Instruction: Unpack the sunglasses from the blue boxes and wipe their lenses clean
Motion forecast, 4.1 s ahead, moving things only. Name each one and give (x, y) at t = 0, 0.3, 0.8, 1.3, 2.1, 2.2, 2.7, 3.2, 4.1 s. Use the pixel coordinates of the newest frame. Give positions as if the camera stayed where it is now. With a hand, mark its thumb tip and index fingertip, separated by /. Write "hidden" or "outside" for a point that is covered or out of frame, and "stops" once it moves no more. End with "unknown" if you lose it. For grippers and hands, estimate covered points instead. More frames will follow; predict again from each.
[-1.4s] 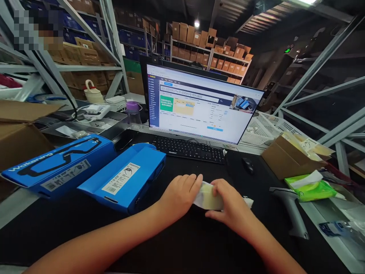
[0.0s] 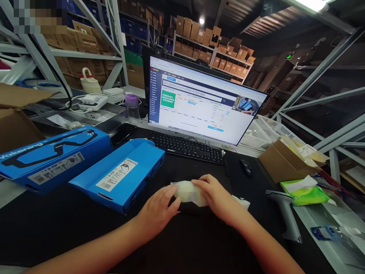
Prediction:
sunglasses in translucent wrap: (189, 193) (188, 194) (195, 186) (200, 181) (189, 196) (188, 195) (197, 186) (203, 185) hidden
black glasses case: (190, 208) (186, 207) (192, 200) (197, 195) (189, 208) (186, 207) (194, 199) (195, 197) (198, 192)
left hand: (175, 205)/(180, 200) (176, 207)/(182, 191) (179, 201)/(185, 176) (183, 194)/(192, 181) (183, 205)/(184, 193) (177, 204)/(180, 188) (184, 201)/(202, 180) (189, 195)/(200, 164) (193, 203)/(197, 177)
right hand: (202, 193)/(191, 184) (196, 205)/(190, 185) (204, 199)/(198, 172) (200, 191)/(201, 174) (201, 202)/(193, 191) (198, 198)/(193, 185) (206, 200)/(199, 189) (197, 207)/(196, 187) (197, 208)/(200, 169)

